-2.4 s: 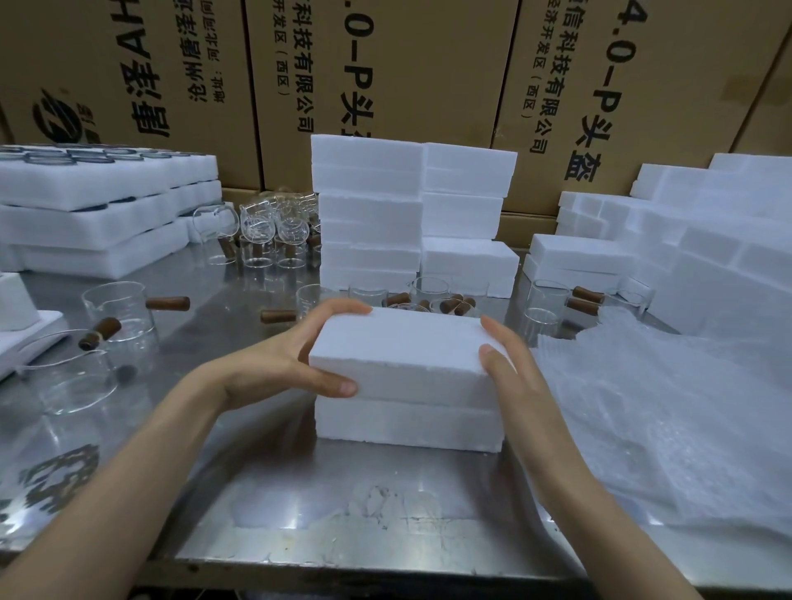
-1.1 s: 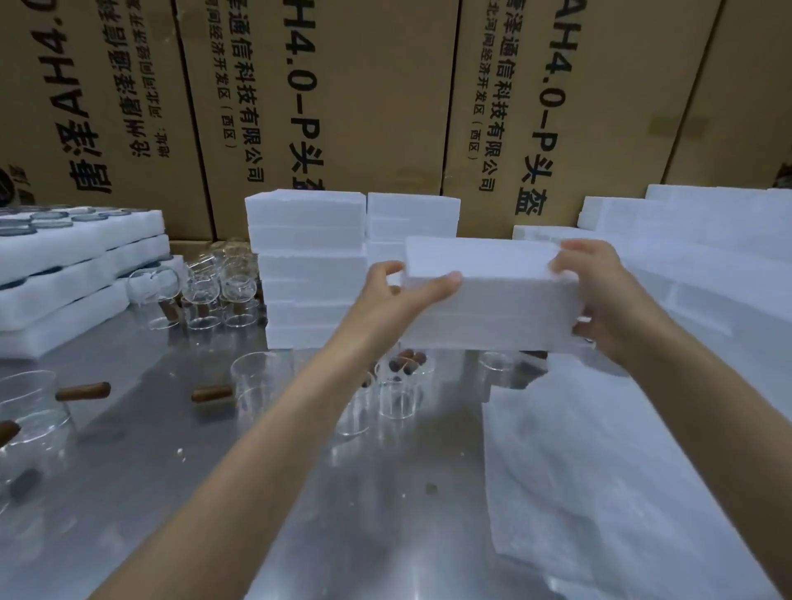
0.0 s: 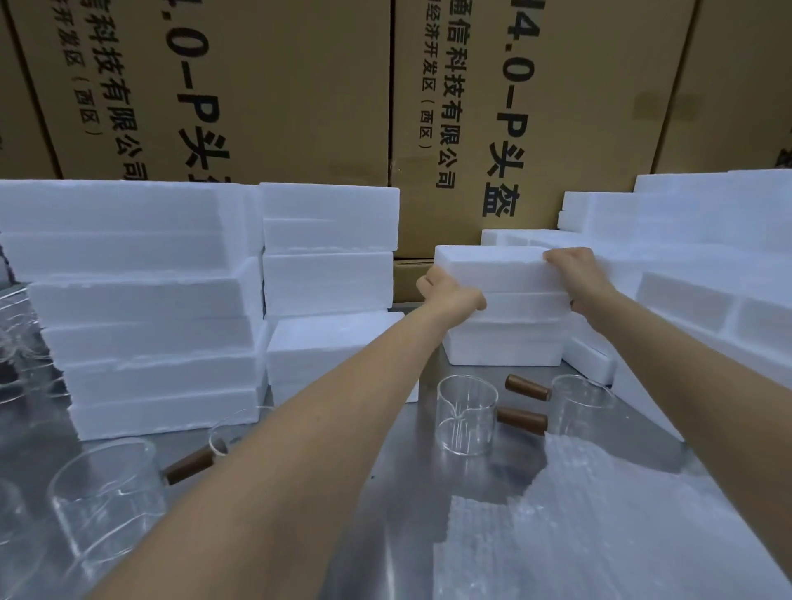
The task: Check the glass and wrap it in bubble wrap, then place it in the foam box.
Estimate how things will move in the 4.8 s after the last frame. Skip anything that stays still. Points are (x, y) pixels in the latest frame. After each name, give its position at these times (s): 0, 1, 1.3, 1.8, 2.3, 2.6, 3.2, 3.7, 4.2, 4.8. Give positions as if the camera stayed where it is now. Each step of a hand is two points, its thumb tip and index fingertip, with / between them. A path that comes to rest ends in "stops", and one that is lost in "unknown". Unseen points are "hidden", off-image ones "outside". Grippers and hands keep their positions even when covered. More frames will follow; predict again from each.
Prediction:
glass cup with wooden handle: (467, 414) (467, 414) (467, 414) (467, 414) (467, 414) (467, 414) (476, 406) (409, 322) (358, 428) (381, 466)
left hand: (482, 299)/(438, 271) (473, 245)/(443, 274) (472, 248)/(452, 276) (452, 247)/(453, 276) (440, 242)/(449, 282) (425, 225)/(463, 269) (398, 582)/outside (338, 540)/(373, 586) (382, 568)/(306, 438) outside/(342, 457)
right hand: (545, 251)/(548, 255) (549, 238)/(569, 252) (545, 246)/(558, 265) (551, 250)/(563, 265) (548, 228)/(574, 263) (533, 223)/(575, 234) (518, 435)/(513, 439) (472, 360)/(464, 342) (420, 500)/(399, 460) (443, 472)/(443, 528)

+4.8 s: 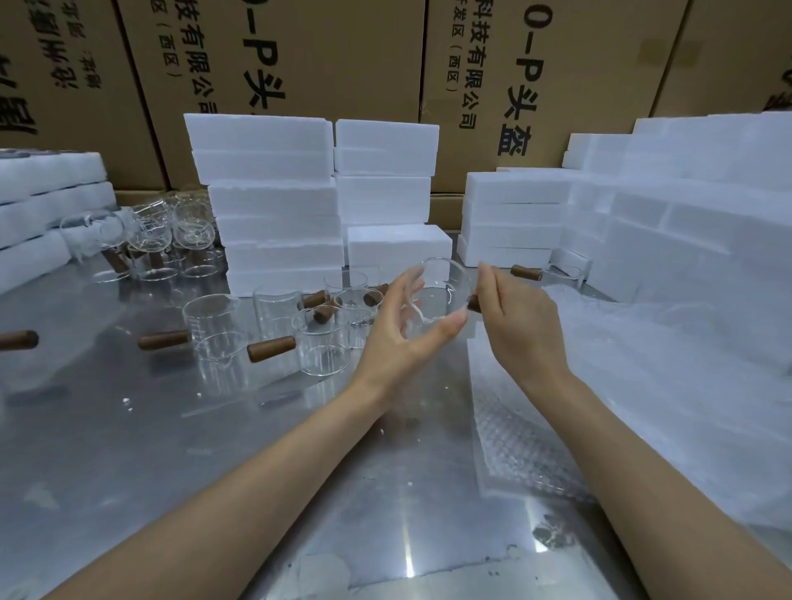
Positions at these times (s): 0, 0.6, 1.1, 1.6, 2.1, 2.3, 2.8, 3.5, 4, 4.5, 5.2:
glass cup with wooden handle: (439, 292) (405, 315) (440, 296) (433, 300) (428, 297) (424, 312) (431, 296) (432, 302) (451, 283) (416, 309) (416, 326)
left hand: (465, 317)/(430, 265) (437, 282)/(401, 293) (422, 273)/(428, 265) (465, 307)/(432, 270) (469, 307)/(445, 288) (465, 301)/(424, 283) (468, 320)/(427, 267) (423, 259)/(430, 271) (472, 293)/(444, 238) (436, 277)/(410, 276) (460, 298)/(427, 306)
right hand: (484, 263)/(480, 301) (449, 285)/(459, 319) (490, 262)/(480, 314) (488, 265)/(479, 311) (473, 269)/(470, 318) (465, 282)/(459, 332) (466, 287)/(466, 338) (473, 289)/(466, 337) (463, 293)/(472, 327) (461, 285)/(451, 338) (454, 289)/(456, 337)

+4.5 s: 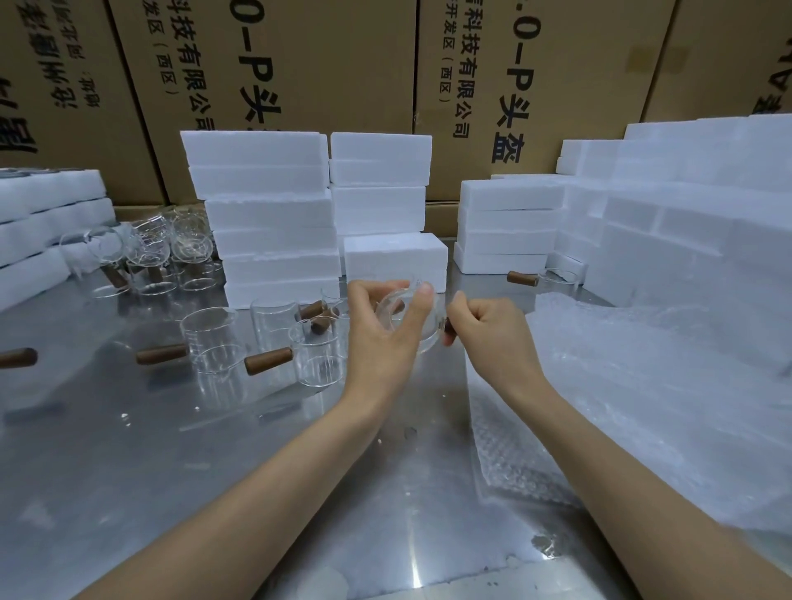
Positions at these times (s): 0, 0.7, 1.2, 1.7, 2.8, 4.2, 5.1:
glass cup with wooden handle: (412, 318) (412, 333) (417, 318) (418, 306) (434, 290) (417, 290) (428, 359)
left hand: (429, 286)/(405, 286) (453, 306)/(423, 314) (450, 311)/(429, 297) (466, 317)/(401, 266) (443, 323)/(406, 258) (457, 319)/(398, 243) (453, 372)/(426, 328)
right hand: (455, 293)/(446, 346) (449, 297)/(452, 345) (452, 307)/(476, 338) (460, 279)/(450, 296) (447, 292)/(419, 285) (427, 301)/(421, 293) (477, 325)/(456, 331)

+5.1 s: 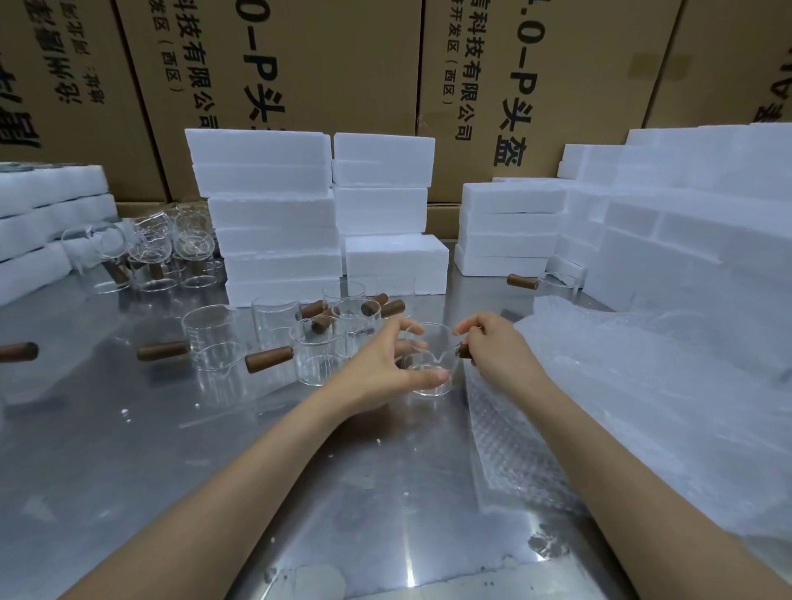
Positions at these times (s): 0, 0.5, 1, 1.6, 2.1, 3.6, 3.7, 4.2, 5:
glass cup with wooden handle: (428, 360) (431, 365) (431, 365) (431, 365) (431, 365) (434, 359) (433, 360) (430, 341) (433, 305)
bubble wrap sheet: hidden hidden (582, 337) (451, 279) (439, 287) (407, 285) (406, 293) (362, 216) (392, 307)
left hand: (452, 373)/(426, 329) (421, 306)/(412, 280) (416, 302)/(419, 290) (396, 289)/(393, 262) (370, 291)/(379, 276) (394, 292)/(411, 274) (374, 294)/(396, 280) (374, 263)/(389, 251) (389, 283)/(396, 296)
right hand: (476, 328)/(456, 332) (525, 269)/(516, 244) (576, 256)/(573, 287) (420, 352)/(389, 325) (495, 247)/(495, 242) (479, 317)/(469, 325) (469, 326)/(478, 358) (449, 302)/(458, 329) (466, 276)/(458, 299)

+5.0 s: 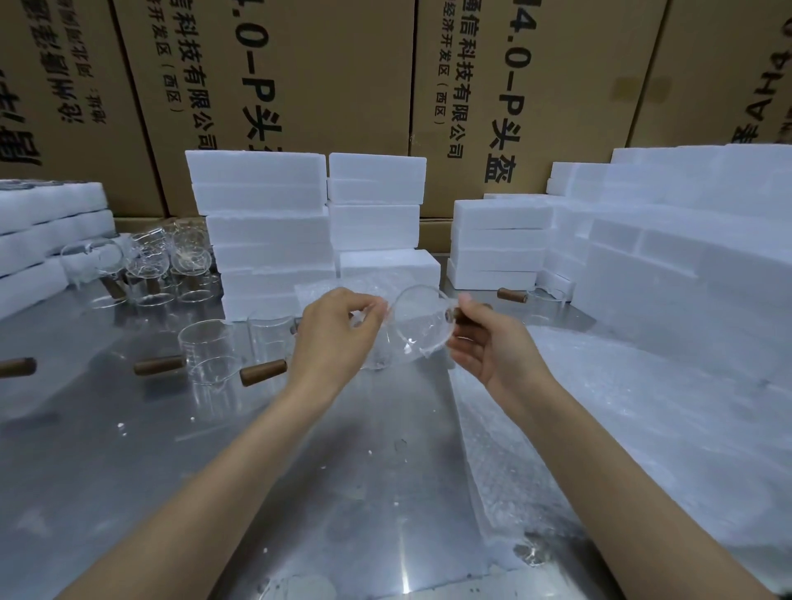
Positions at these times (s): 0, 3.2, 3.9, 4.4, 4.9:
glass cup with wooden handle: (421, 320) (423, 343) (395, 305) (406, 357) (413, 386)
bubble wrap sheet: (384, 322) (464, 342) (432, 276) (436, 327) (422, 350)
left hand: (381, 299)/(388, 311) (460, 377)/(426, 297) (415, 275)/(410, 303) (436, 371)/(438, 342) (444, 393)/(453, 342)
right hand: (454, 292)/(447, 314) (451, 311)/(441, 318) (449, 287)/(455, 284) (454, 291)/(457, 296) (425, 319)/(419, 314)

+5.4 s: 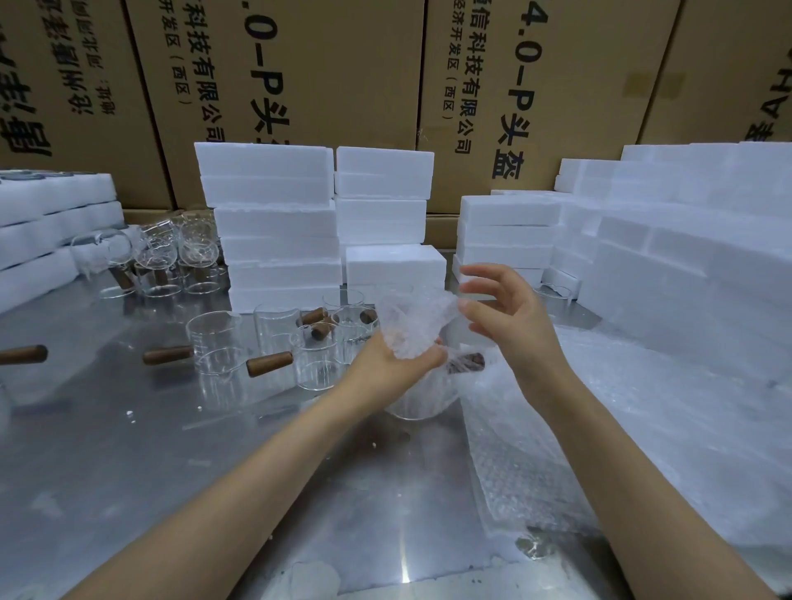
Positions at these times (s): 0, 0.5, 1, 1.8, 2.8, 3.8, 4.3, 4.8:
bubble wrap sheet: (421, 349) (417, 364) (422, 379) (421, 384) (427, 383) stops
white foam box: (395, 271) (395, 271) (395, 271) (395, 271) (395, 271) (404, 275) (423, 263) (433, 254)
left hand: (444, 348)/(446, 340) (424, 350)/(431, 310) (440, 363)/(425, 376) (429, 366)/(409, 383) (340, 268)/(342, 276) (354, 270)/(360, 278) (362, 263)/(367, 272) (368, 258)/(380, 265)
right hand: (459, 297)/(456, 274) (447, 346)/(414, 356) (439, 305)/(433, 371) (424, 330)/(438, 373) (478, 271)/(463, 277) (451, 281)/(440, 285) (472, 269)/(473, 269) (476, 264)/(484, 263)

